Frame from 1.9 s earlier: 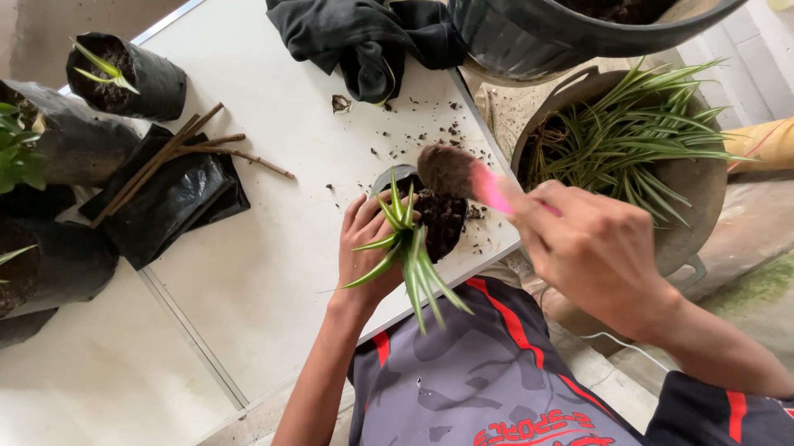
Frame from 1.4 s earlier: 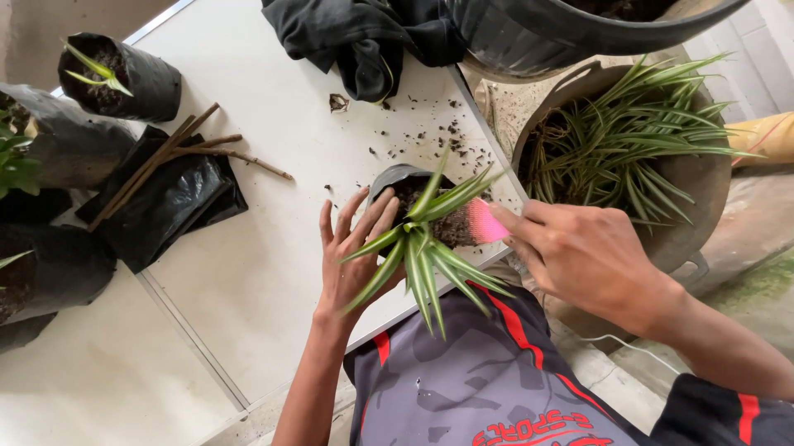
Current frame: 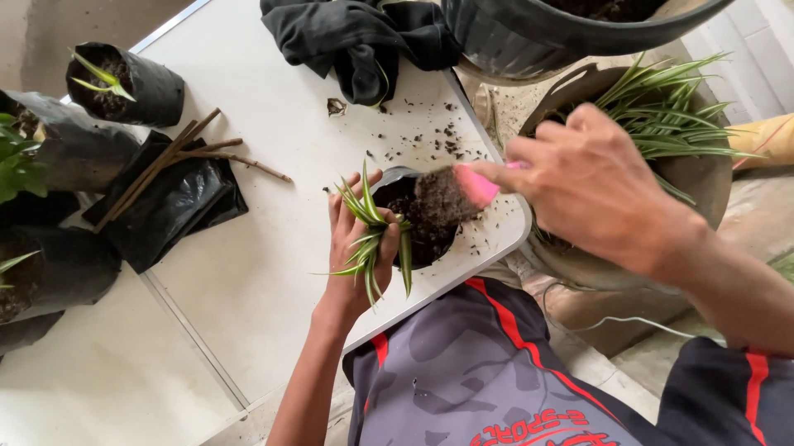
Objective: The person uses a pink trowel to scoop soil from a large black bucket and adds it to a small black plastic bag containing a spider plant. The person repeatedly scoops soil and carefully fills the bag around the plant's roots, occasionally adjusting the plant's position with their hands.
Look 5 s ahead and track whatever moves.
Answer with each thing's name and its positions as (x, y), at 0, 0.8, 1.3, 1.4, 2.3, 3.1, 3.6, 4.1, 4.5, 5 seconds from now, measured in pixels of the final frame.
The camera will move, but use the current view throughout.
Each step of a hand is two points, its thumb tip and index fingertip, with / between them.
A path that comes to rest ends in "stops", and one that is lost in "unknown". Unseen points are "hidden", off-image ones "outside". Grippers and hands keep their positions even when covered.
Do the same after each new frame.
pink trowel: (469, 187) (475, 210) (508, 202) (509, 203) (460, 259) (461, 179) (416, 219) (405, 220) (436, 203) (456, 191)
striped spider plant seedling: (376, 235) (388, 237) (407, 238) (406, 238) (401, 216) (432, 259) (446, 262) (437, 263) (431, 261) (420, 259)
left hand: (389, 221)/(389, 223) (402, 245)/(403, 229) (403, 246)/(419, 222) (401, 250)/(418, 223) (422, 217)/(426, 193) (424, 250)/(440, 239) (447, 274)/(473, 262) (440, 271)/(468, 261) (444, 276)/(469, 262) (445, 277)/(451, 271)
right hand: (523, 175)/(464, 169) (541, 202)/(480, 194) (565, 213)/(525, 183) (567, 214)/(524, 181) (513, 269)/(467, 239) (522, 164)/(471, 163) (464, 221)/(425, 201) (447, 216)/(409, 197) (481, 198)/(445, 182) (498, 187)/(459, 173)

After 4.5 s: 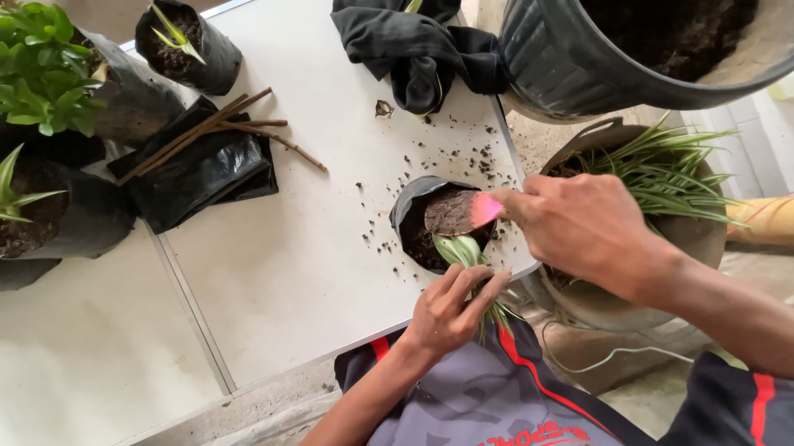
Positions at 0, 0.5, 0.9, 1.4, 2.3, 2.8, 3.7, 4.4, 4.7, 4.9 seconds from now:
pink trowel: (480, 209) (502, 200) (491, 189) (485, 198) (476, 222) (541, 208) (504, 266) (471, 266) (505, 258) (531, 252)
striped spider plant seedling: (468, 263) (450, 263) (445, 263) (450, 264) (446, 260) (437, 228) (439, 210) (449, 201) (443, 202) (447, 209)
left hand: (478, 279)/(506, 269) (476, 281)/(487, 275) (469, 287)/(484, 283) (472, 289)/(484, 280) (485, 288)/(493, 276) (477, 231)/(401, 185) (461, 216)/(459, 144) (468, 214)/(491, 146) (459, 214)/(484, 153) (482, 212)/(503, 152)
right hand: (527, 210)/(491, 191) (545, 203)/(507, 185) (539, 191)/(508, 194) (528, 205)/(510, 195) (495, 238)/(505, 235) (557, 229)/(555, 186) (528, 282)/(523, 250) (500, 276)/(491, 257) (542, 275)/(513, 235) (555, 259)/(537, 223)

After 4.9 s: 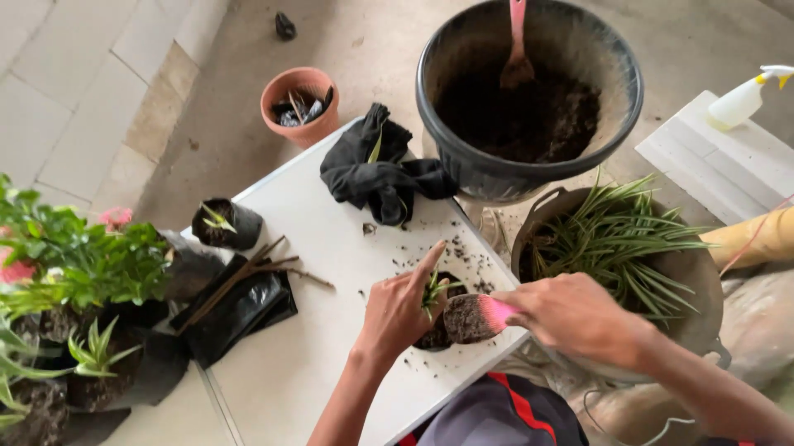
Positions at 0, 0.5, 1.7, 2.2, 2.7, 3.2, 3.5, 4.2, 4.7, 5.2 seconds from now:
pink trowel: (490, 312) (511, 89) (484, 111) (478, 113) (475, 117) (477, 114) (497, 134) (514, 120) (522, 167) (504, 228)
striped spider plant seedling: (432, 295) (418, 308) (418, 308) (418, 308) (418, 308) (418, 308) (418, 308) (418, 308) (418, 308) (434, 310)
large black soil bucket: (527, 99) (527, 99) (523, 93) (526, 89) (524, 92) (527, 93) (528, 102) (509, 165) stops
left hand: (443, 289)/(438, 242) (457, 91)/(454, 50) (461, 91)/(459, 61) (463, 94)/(463, 66) (462, 94)/(464, 66) (461, 89)/(463, 64) (461, 85)/(463, 63) (414, 121)/(420, 86) (412, 351)/(400, 292) (434, 309)/(438, 301)
right hand: (509, 313)/(490, 288) (522, 112)/(520, 79) (484, 112)/(502, 111) (489, 116)/(498, 112) (472, 118)/(489, 117) (474, 106)/(486, 116) (501, 125)/(497, 127) (525, 123)/(514, 115) (545, 177)/(526, 147) (529, 240)/(508, 204)

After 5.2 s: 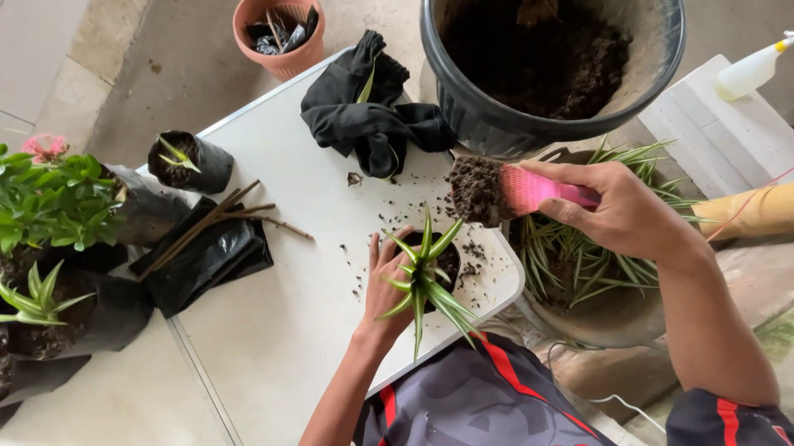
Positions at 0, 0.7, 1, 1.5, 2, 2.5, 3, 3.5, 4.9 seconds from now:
pink trowel: (516, 191) (482, 239) (446, 241) (468, 257) (465, 258) (429, 259) (442, 247) (472, 267) (450, 260)
striped spider plant seedling: (422, 271) (386, 281) (384, 298) (388, 305) (404, 311) (417, 319) (409, 308) (412, 288) (392, 259)
left hand: (424, 271)/(429, 263) (404, 260)/(410, 254) (402, 274)/(405, 273) (403, 284)/(404, 289) (412, 307)/(415, 310) (430, 326)/(426, 318) (430, 319)/(418, 311) (428, 312)/(396, 264) (407, 251)/(405, 255)
right hand: (543, 207)/(522, 164) (512, 258)/(489, 217) (500, 261)/(456, 242) (498, 274)/(473, 250) (489, 265)/(469, 241) (449, 261)/(440, 242) (464, 254)/(455, 235) (502, 281)/(474, 262) (466, 259)/(474, 247)

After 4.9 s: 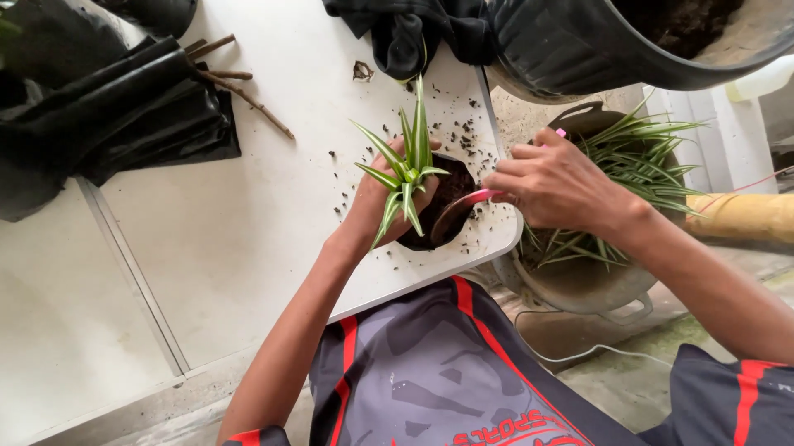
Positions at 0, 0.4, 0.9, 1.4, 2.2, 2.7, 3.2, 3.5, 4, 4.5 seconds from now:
pink trowel: (470, 199) (472, 209) outside outside outside (705, 43) outside outside outside outside
striped spider plant seedling: (408, 183) (412, 182) (438, 195) stops
large black soil bucket: (678, 30) (678, 30) (678, 30) outside outside outside outside outside outside outside
left hand: (431, 178)/(427, 182) (433, 181)/(435, 177) (521, 167)/(518, 168) outside outside outside outside outside outside outside
right hand: (491, 202)/(501, 191) (491, 207)/(495, 195) (752, 6)/(758, 9) outside outside (712, 31)/(723, 38) outside outside outside outside

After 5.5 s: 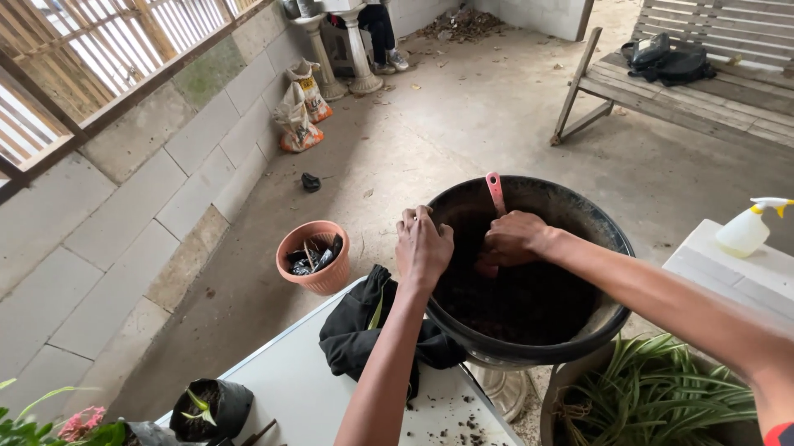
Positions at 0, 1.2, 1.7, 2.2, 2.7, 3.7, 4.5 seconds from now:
pink trowel: (488, 264) (503, 225) (496, 268) (502, 256) (527, 316) outside outside
left hand: (441, 228)/(429, 216) (422, 229)/(422, 207) (467, 332)/(449, 303) (469, 342)/(445, 300) outside outside outside
right hand: (484, 262)/(499, 258) (520, 215)/(536, 228) (508, 255)/(517, 265) (513, 245)/(526, 255) (540, 306)/(533, 312) outside/(521, 444) outside

